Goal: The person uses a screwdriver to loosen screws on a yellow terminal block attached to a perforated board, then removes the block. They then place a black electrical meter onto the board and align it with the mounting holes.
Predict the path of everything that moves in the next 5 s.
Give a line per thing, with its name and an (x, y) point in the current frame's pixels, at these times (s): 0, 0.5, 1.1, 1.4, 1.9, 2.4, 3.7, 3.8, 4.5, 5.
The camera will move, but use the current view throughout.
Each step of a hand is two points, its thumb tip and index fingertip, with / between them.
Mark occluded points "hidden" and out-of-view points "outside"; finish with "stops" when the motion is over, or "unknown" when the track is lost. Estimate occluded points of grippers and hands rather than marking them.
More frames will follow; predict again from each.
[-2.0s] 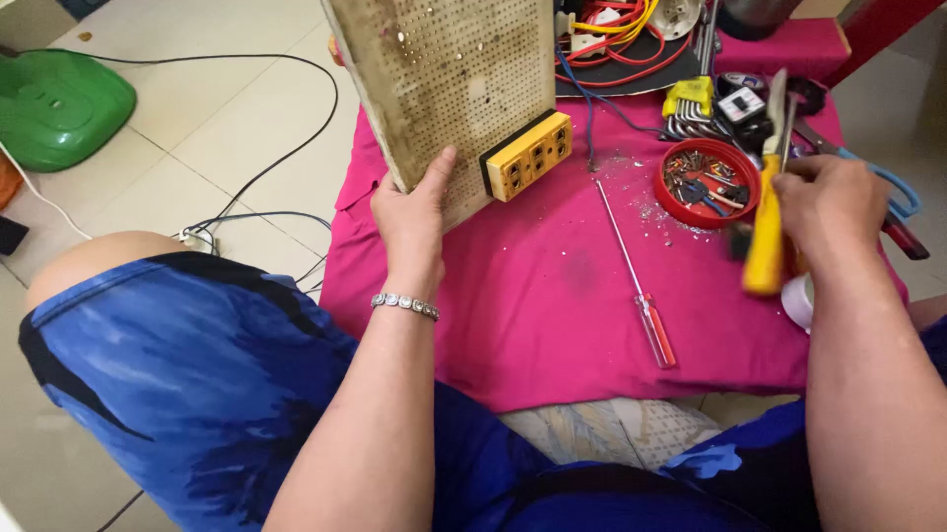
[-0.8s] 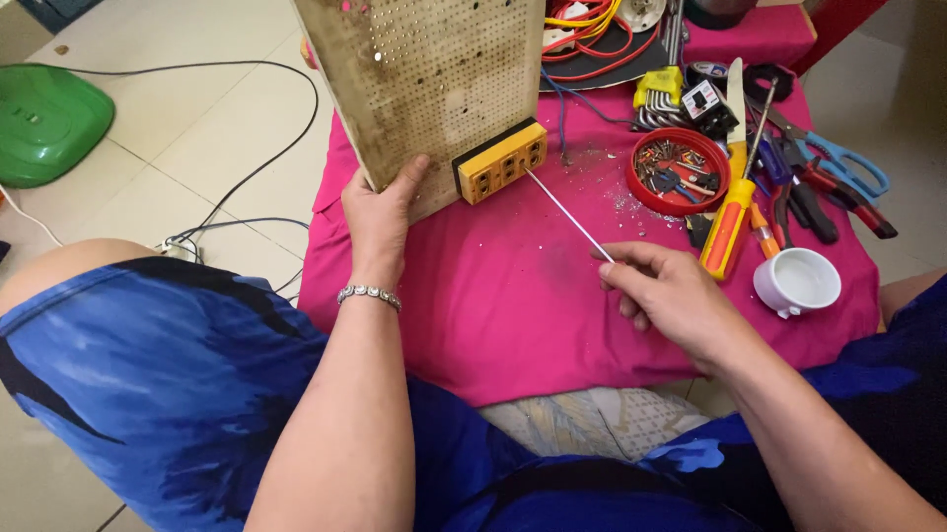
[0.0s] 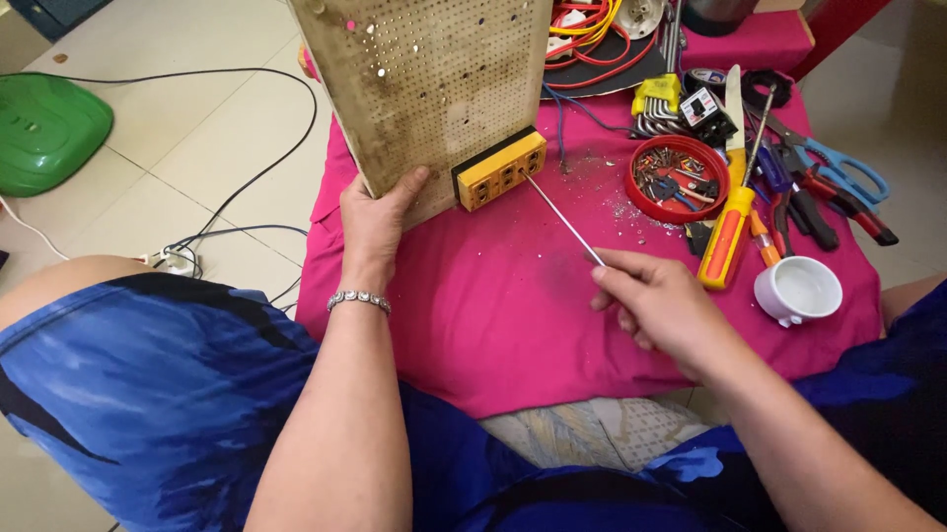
beige perforated board: (426, 80) (418, 78) (402, 76) (404, 78) (411, 80) (403, 77) (415, 68) stops
thin red-handled screwdriver: (596, 259) (604, 243) (604, 234) (599, 232) (602, 235) stops
left hand: (428, 171)/(406, 163) (419, 165)/(400, 162) (404, 154)/(387, 159) (407, 153)/(391, 157) (417, 158)/(398, 156) (415, 161)/(396, 158) (441, 171)/(357, 144) (448, 167)/(326, 145) (485, 171)/(340, 148) (483, 171)/(340, 152)
right hand: (602, 273)/(596, 254) (611, 276)/(610, 240) (627, 250)/(617, 236) (620, 244)/(609, 233) (619, 239)/(608, 228) (611, 255)/(620, 217) (611, 264)/(613, 243) (614, 264)/(613, 244) (608, 256)/(609, 232) (616, 242)/(602, 235)

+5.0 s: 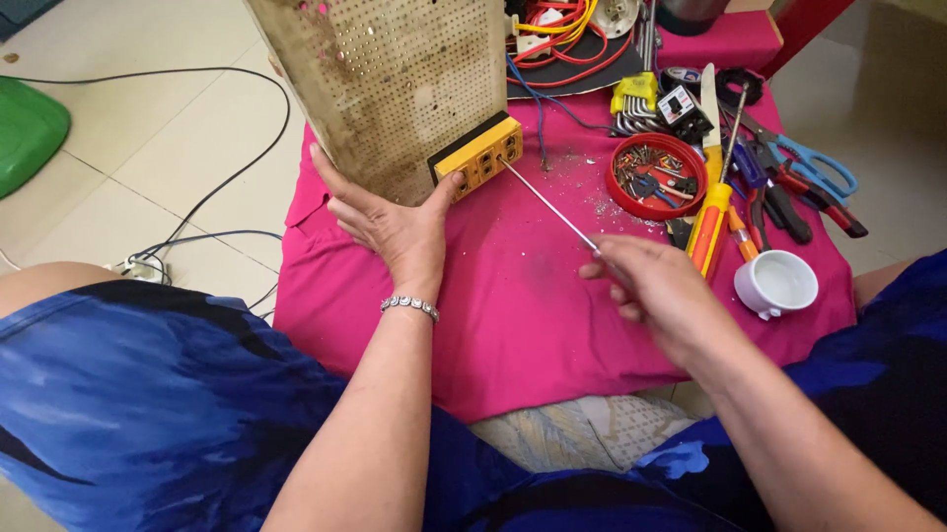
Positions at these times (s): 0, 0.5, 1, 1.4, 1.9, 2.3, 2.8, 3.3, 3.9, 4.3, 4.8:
thin red-handled screwdriver: (586, 239) (587, 233) (585, 235) (588, 231) (591, 224) (592, 227) (593, 226) (596, 220) (594, 220) (591, 226) (578, 241)
right hand: (600, 243)/(586, 236) (589, 261)/(590, 231) (599, 248)/(588, 239) (595, 261)/(595, 233) (605, 240)/(614, 219) (618, 226)/(604, 247) (600, 251)/(600, 230) (606, 235)/(618, 220) (602, 254)/(600, 205) (595, 244)/(603, 222) (597, 240)/(585, 253)

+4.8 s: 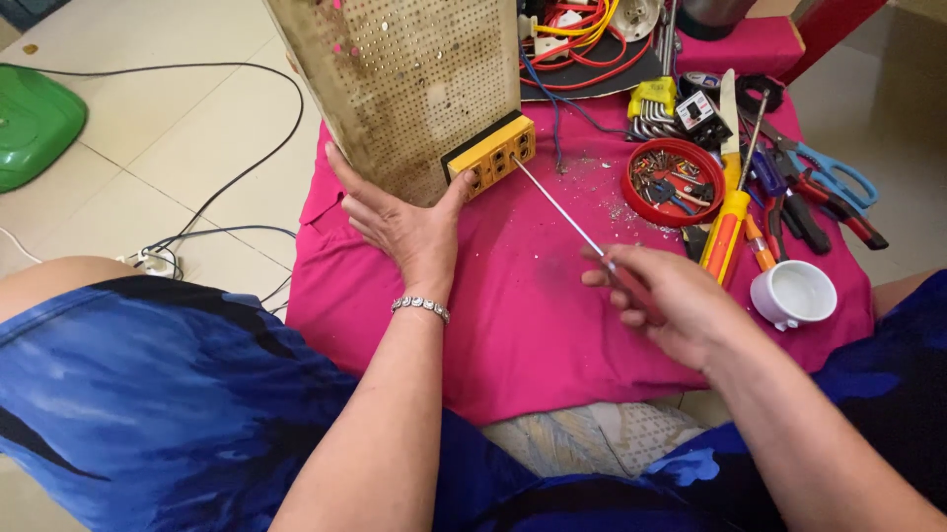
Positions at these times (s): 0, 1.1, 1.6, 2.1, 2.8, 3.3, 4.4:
beige perforated board: (405, 65) (405, 64) (407, 60) (410, 60) (421, 64) (428, 65) (435, 70)
thin red-handled screwdriver: (592, 245) (586, 248) (588, 251) (607, 238) (591, 238) (597, 230) (593, 225)
left hand: (479, 173)/(329, 153) (483, 169)/(331, 149) (482, 174)/(334, 153) (484, 179)/(338, 155) (487, 181)/(345, 153) (490, 183)/(347, 151) (496, 186)/(351, 153)
right hand: (611, 245)/(599, 257) (596, 256)/(578, 256) (579, 235)/(571, 246) (586, 221)/(585, 224) (565, 213)/(573, 216) (562, 197)/(558, 206) (554, 199)/(557, 191)

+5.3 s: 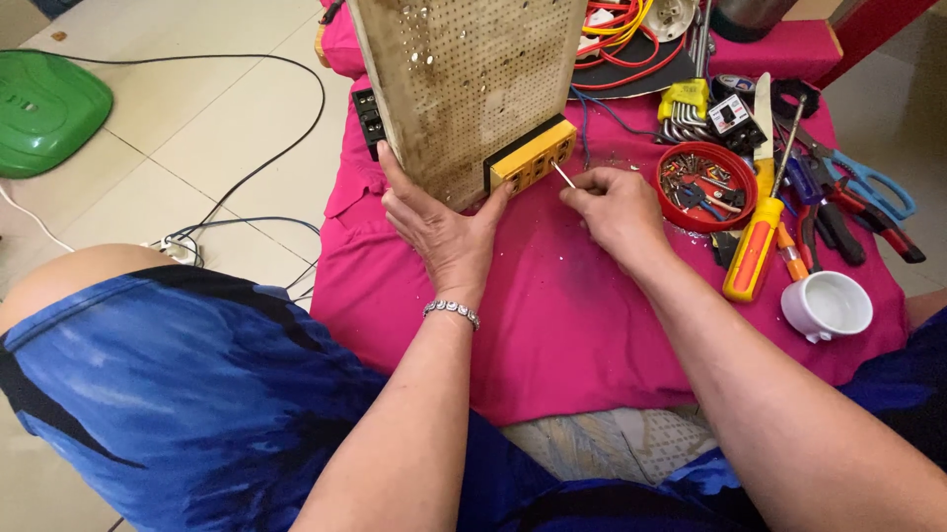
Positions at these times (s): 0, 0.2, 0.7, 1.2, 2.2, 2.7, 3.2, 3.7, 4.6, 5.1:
beige perforated board: (468, 68) (469, 69) (471, 68) (472, 64) (473, 66) (477, 68) (458, 66) (429, 63) (574, 62) (483, 79)
yellow terminal block cover: (534, 158) (535, 161) (534, 160) (535, 157) (537, 162) (539, 168) (652, 189) (679, 189) (708, 202) (655, 205)
thin red-handled screwdriver: (610, 229) (619, 253) (627, 274) stops
left hand: (520, 188)/(383, 147) (519, 186)/(382, 148) (519, 187)/(384, 148) (522, 188)/(384, 146) (515, 185)/(389, 151) (480, 168)/(387, 147) (436, 160)/(392, 140) (393, 152)/(386, 140) (457, 196)/(480, 190) (502, 183)/(493, 176)
right hand: (573, 197)/(576, 189) (573, 220)/(575, 213) (556, 165)/(559, 174) (559, 165)/(562, 166) (688, 171)/(693, 164) (539, 151)/(568, 171) (645, 159)/(656, 186) (655, 160)/(655, 173) (680, 164)/(657, 158) (633, 166)/(615, 174)

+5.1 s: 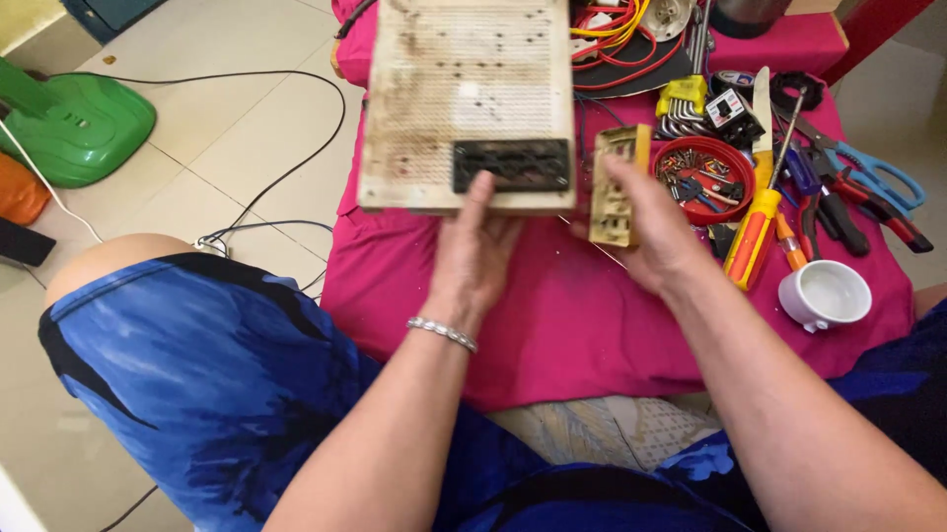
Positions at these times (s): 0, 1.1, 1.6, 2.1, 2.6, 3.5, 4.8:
beige perforated board: (468, 81) (428, 78) (438, 85) (466, 90) (463, 79) (495, 97) (499, 99)
yellow terminal block cover: (618, 186) (594, 154) (616, 150) stops
large yellow and orange screwdriver: (768, 195) (768, 195) (768, 195) (754, 203) (669, 191) (609, 254) (602, 247)
left hand: (486, 174)/(483, 171) (473, 173)/(439, 161) (468, 187)/(456, 167) (483, 190)/(474, 170) (479, 189)/(466, 169) (448, 185)/(447, 149) (452, 190)/(455, 157)
right hand: (608, 156)/(595, 165) (621, 168)/(628, 138) (649, 132)/(679, 100) (731, 225)/(780, 248) (672, 231)/(686, 194) (636, 275)/(621, 265) (658, 269)/(621, 291)

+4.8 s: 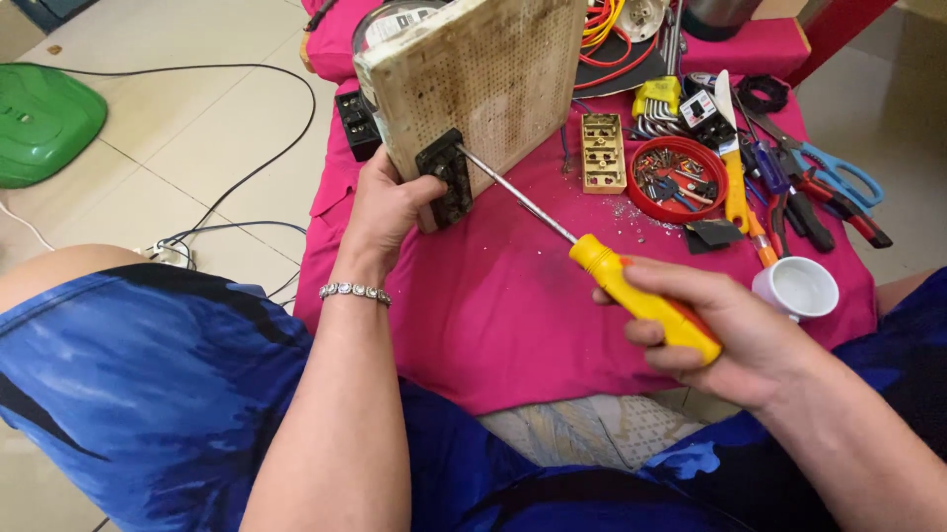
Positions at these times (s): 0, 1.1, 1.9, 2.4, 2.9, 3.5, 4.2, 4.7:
right hand: (640, 272)/(604, 294) (618, 285)/(592, 281) (626, 279)/(598, 299) (650, 268)/(602, 290) (633, 272)/(593, 289) (643, 267)/(587, 276) (622, 289)/(622, 232) (617, 296)/(615, 254)

